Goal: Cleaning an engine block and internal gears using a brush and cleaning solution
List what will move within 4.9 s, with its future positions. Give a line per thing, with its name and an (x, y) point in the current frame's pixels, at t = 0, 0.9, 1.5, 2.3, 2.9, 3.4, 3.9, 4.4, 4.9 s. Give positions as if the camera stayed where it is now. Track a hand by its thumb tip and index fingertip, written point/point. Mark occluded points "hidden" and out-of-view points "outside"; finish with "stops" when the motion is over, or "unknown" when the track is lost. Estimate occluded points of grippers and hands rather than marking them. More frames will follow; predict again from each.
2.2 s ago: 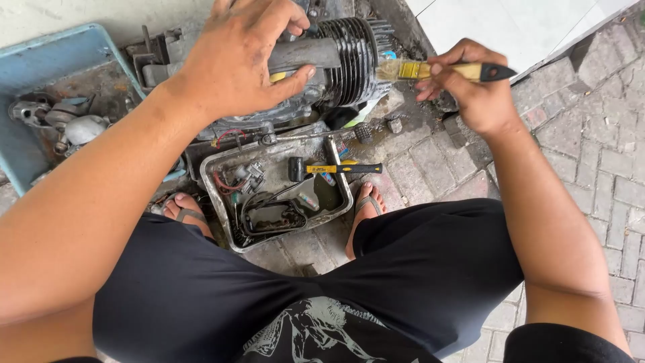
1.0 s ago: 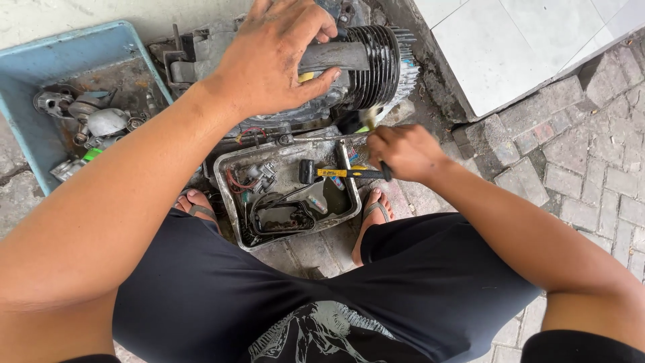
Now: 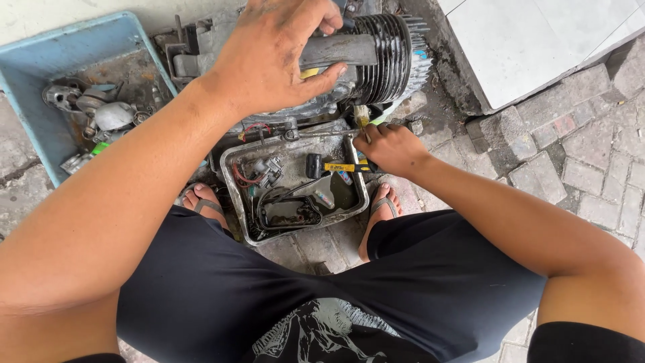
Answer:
yellow paintbrush with black-tipped handle: (367, 135) (361, 138) (362, 137) (401, 84) (438, 21) (410, 11) (412, 54) (392, 119) (376, 133)
grey engine block with finned cylinder: (307, 65) (298, 66) (299, 61) (300, 61) (309, 61) (322, 61) (321, 62) (312, 64) (310, 67)
left hand: (337, 67)/(327, 33) (339, 67)/(331, 25) (339, 66)/(331, 25) (342, 64)/(334, 22) (346, 63)/(341, 21) (345, 62)/(341, 25) (343, 67)/(337, 24) (342, 71)/(334, 27) (341, 78)/(329, 30)
right hand: (388, 150)/(362, 139) (375, 146)/(358, 148) (375, 147)/(362, 148) (394, 86)/(403, 100) (426, 9)/(423, 21) (405, 9)/(398, 11) (417, 61)/(410, 81) (402, 125)/(386, 131) (388, 139)/(372, 137)

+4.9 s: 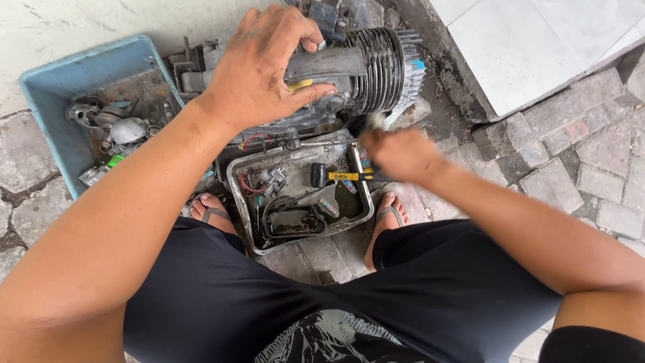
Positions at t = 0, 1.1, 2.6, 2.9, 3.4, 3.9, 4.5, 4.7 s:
yellow paintbrush with black-tipped handle: (373, 141) (391, 132) (378, 119) (363, 124) (379, 114) (409, 94) (423, 43) outside
grey engine block with finned cylinder: (300, 79) (302, 75) (298, 78) (298, 76) (297, 75) (300, 76) (313, 67) (328, 64)
right hand: (385, 147)/(369, 145) (411, 139)/(380, 127) (374, 115)/(375, 125) (367, 134)/(365, 139) (378, 124)/(383, 135) (401, 95)/(417, 113) (407, 37)/(415, 54) outside

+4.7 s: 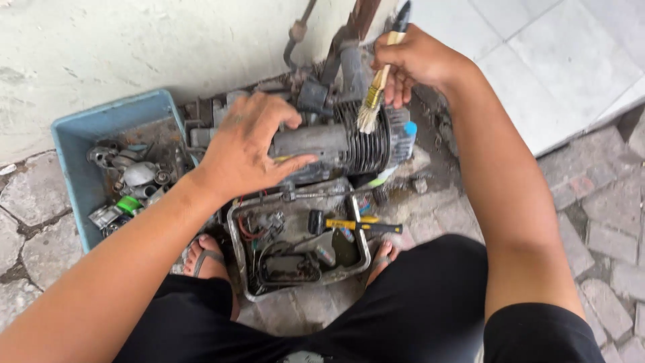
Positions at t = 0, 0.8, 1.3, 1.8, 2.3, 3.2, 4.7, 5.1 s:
yellow paintbrush with black-tipped handle: (384, 69) (371, 69) (368, 52) (374, 55) (379, 127) (386, 164) (380, 198) (382, 183)
grey engine block with finned cylinder: (304, 147) (328, 139) (325, 147) (320, 150) (318, 150) (306, 148) (308, 140) (308, 139)
left hand: (313, 160)/(292, 124) (315, 158)/(299, 117) (318, 161)/(305, 120) (316, 154)/(306, 122) (314, 154)/(303, 121) (291, 156)/(287, 111) (292, 151)/(287, 108) (291, 150)/(286, 109)
right hand: (374, 68)/(380, 76) (359, 73)/(381, 77) (362, 39)/(359, 55) (363, 45)/(368, 61) (370, 129)/(367, 139) (383, 169)/(387, 170) (376, 200)/(380, 202) (378, 191)/(384, 192)

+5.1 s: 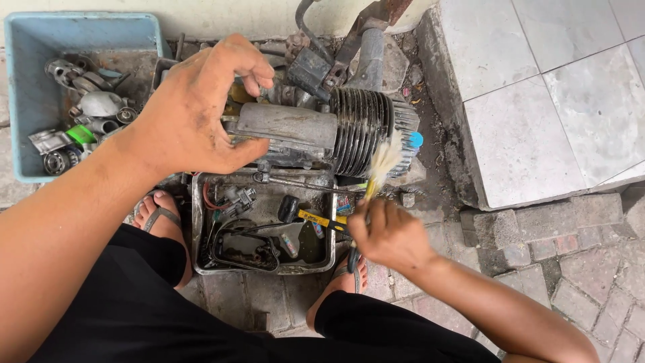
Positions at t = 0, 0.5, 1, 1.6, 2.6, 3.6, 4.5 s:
yellow paintbrush with black-tipped handle: (368, 202) (340, 201) (347, 212) (339, 201) (438, 196) (499, 123) (422, 97)
grey engine block with finned cylinder: (287, 129) (292, 132) (292, 133) (292, 133) (298, 129) (319, 128) (305, 126)
left hand: (263, 136)/(264, 80) (266, 137)/(268, 82) (267, 136)/(267, 83) (266, 139)/(264, 80) (272, 140)/(273, 74) (277, 137)/(271, 71) (269, 136)/(268, 74)
right hand: (360, 209)/(366, 212) (348, 201)/(339, 196) (353, 213)/(348, 215) (347, 196)/(335, 198) (428, 204)/(433, 211) (481, 109)/(478, 121) (436, 93)/(409, 84)

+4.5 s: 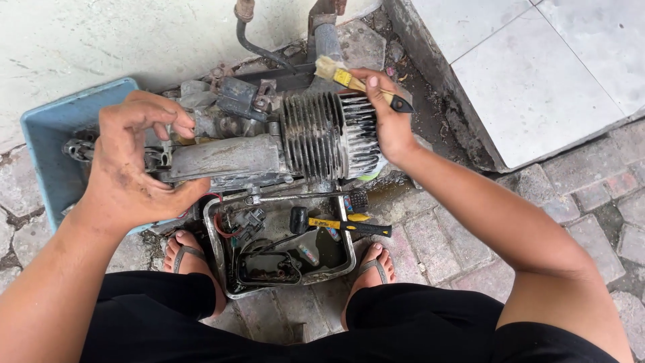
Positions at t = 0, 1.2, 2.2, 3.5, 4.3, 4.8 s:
yellow paintbrush with black-tipped handle: (363, 86) (451, 98) (443, 114) (333, 200) (284, 209) (283, 220)
grey engine block with finned cylinder: (242, 153) (262, 139) (260, 141) (238, 157) (178, 195) (167, 195)
left hand: (204, 174)/(178, 121) (211, 171)/(167, 112) (211, 170)/(168, 114) (205, 174)/(181, 117) (168, 181)/(155, 160) (159, 187)/(152, 172)
right hand: (371, 80)/(349, 76) (444, 95)/(431, 94) (425, 109)/(408, 109) (337, 227)/(329, 210) (272, 221)/(281, 201) (267, 229)/(280, 226)

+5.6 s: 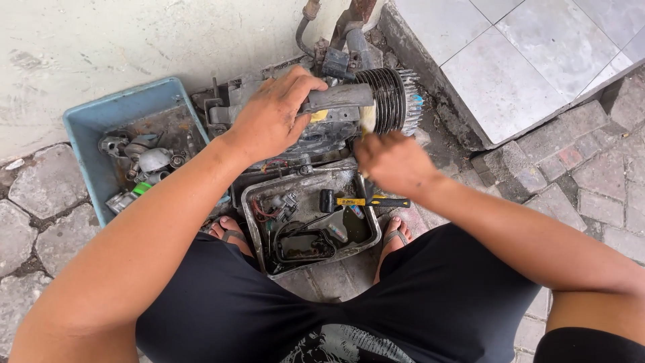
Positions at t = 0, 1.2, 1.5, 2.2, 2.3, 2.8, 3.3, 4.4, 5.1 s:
yellow paintbrush with black-tipped handle: (367, 143) (354, 170) (370, 151) (362, 165) (356, 174) (362, 168) (385, 134) (378, 169) (397, 135)
grey engine block with finned cylinder: (314, 113) (318, 116) (316, 117) (318, 116) (317, 117) (318, 116) (318, 115) (321, 116) (327, 120)
right hand: (365, 155)/(363, 152) (368, 177)/(352, 172) (383, 154)/(363, 150) (358, 174)/(364, 170) (357, 189)/(360, 180) (364, 178)/(367, 177) (381, 144)/(383, 143) (386, 181)/(385, 178) (387, 147)/(384, 141)

